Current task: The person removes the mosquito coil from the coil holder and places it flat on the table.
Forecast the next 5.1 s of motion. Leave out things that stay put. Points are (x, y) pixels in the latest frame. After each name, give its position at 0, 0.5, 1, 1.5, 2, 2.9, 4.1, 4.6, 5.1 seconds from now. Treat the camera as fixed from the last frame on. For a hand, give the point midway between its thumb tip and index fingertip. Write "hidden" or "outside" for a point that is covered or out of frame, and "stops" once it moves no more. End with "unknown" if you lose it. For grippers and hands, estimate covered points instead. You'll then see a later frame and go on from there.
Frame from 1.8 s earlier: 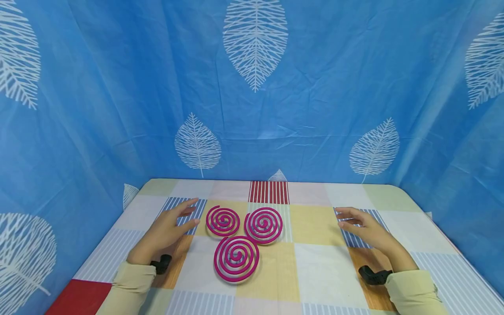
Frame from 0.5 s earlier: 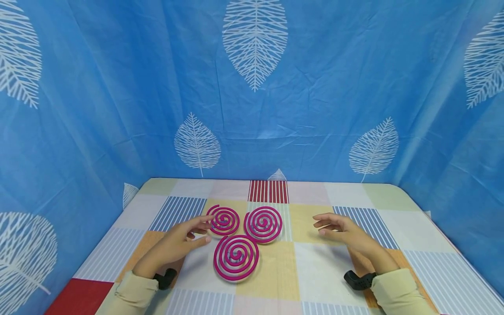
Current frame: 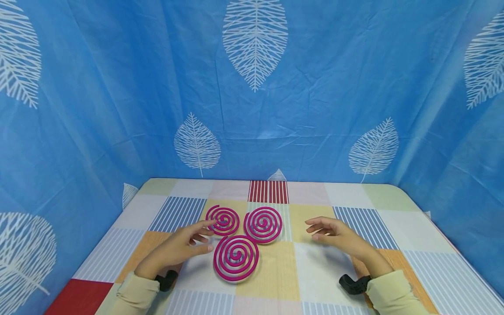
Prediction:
large pink mosquito coil: (236, 257) (236, 257) (236, 257) (236, 257) (236, 257) (236, 257) (236, 253) (239, 244) (244, 240)
left hand: (217, 235) (218, 240) (219, 244) (220, 247) (221, 251) (222, 254) (221, 250) (224, 241) (227, 237)
right hand: (311, 230) (301, 238) (292, 241) (281, 247) (269, 251) (256, 251) (255, 247) (259, 240) (263, 235)

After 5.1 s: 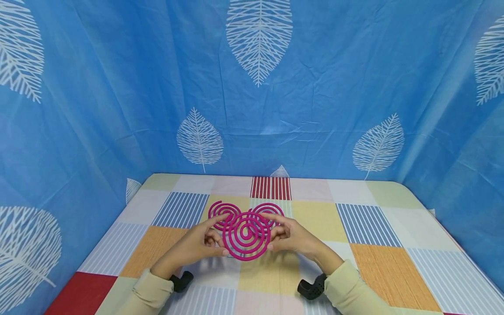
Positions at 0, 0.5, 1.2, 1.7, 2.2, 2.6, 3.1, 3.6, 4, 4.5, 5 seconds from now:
large pink mosquito coil: (247, 236) (255, 236) (267, 236) (278, 235) (289, 231) (297, 226) (305, 222) (314, 216) (318, 214) stops
left hand: (230, 233) (239, 234) (252, 234) (262, 235) (273, 231) (281, 228) (290, 224) (300, 218) (305, 215) (307, 214) (307, 221)
right hand: (266, 232) (273, 231) (285, 230) (294, 230) (305, 226) (315, 221) (324, 217) (335, 214) stops

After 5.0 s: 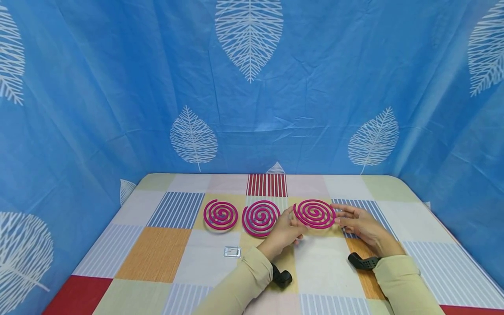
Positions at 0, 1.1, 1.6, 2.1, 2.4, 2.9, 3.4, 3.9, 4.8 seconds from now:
left hand: (303, 218) (304, 225) (305, 224) (309, 220) (311, 216) (304, 208) (291, 204) (279, 205) (249, 201)
right hand: (333, 212) (335, 217) (336, 217) (335, 211) (334, 206) (332, 202) (322, 205) (311, 207) (292, 208)

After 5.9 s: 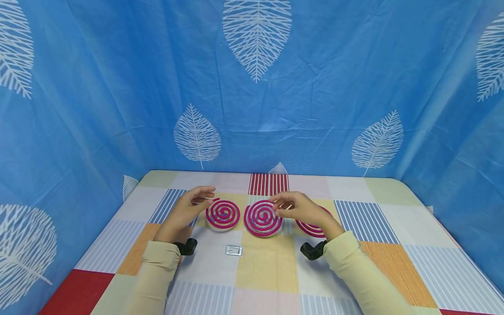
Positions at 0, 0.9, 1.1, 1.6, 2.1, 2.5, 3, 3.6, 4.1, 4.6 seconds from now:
small pink mosquito coil: (223, 214) (223, 214) (223, 214) (224, 213) (223, 212) (223, 212) (222, 209) (225, 201) (231, 198) (238, 198)
left hand: (214, 196) (209, 211) (209, 214) (209, 216) (208, 213) (209, 213) (209, 210) (211, 202) (216, 198) (223, 196)
right hand: (274, 209) (257, 204) (253, 206) (245, 208) (239, 210) (238, 210) (238, 209) (241, 201) (247, 197) (255, 197)

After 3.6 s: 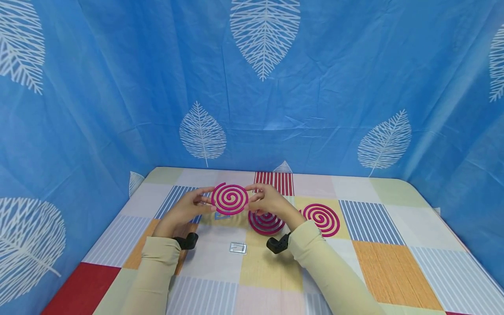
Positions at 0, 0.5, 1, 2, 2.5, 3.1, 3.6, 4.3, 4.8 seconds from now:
small pink mosquito coil: (230, 199) (236, 196) (244, 196) (265, 203) (274, 208) (288, 211) (300, 213) (315, 212) (324, 212)
left hand: (216, 200) (221, 196) (228, 195) (250, 201) (261, 206) (275, 210) (287, 212) (303, 212) (312, 213)
right hand: (246, 199) (252, 195) (260, 195) (282, 201) (291, 206) (303, 209) (315, 211) (331, 210) (340, 212)

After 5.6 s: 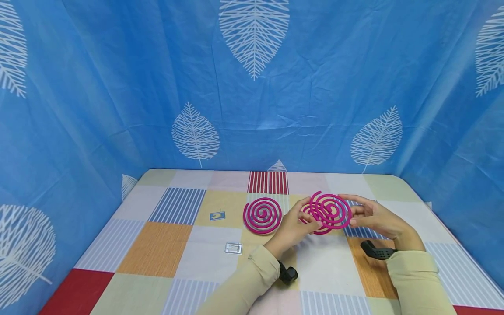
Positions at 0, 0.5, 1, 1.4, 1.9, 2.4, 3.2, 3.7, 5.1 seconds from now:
small pink mosquito coil: (330, 211) (337, 213) (346, 215) (349, 218) (353, 218) stops
left hand: (318, 211) (324, 216) (332, 217) (336, 219) (341, 219) (341, 220) (338, 216) (335, 214) (299, 203)
right hand: (346, 210) (352, 212) (361, 215) (366, 218) (370, 220) (369, 221) (374, 221) (374, 217) (345, 194)

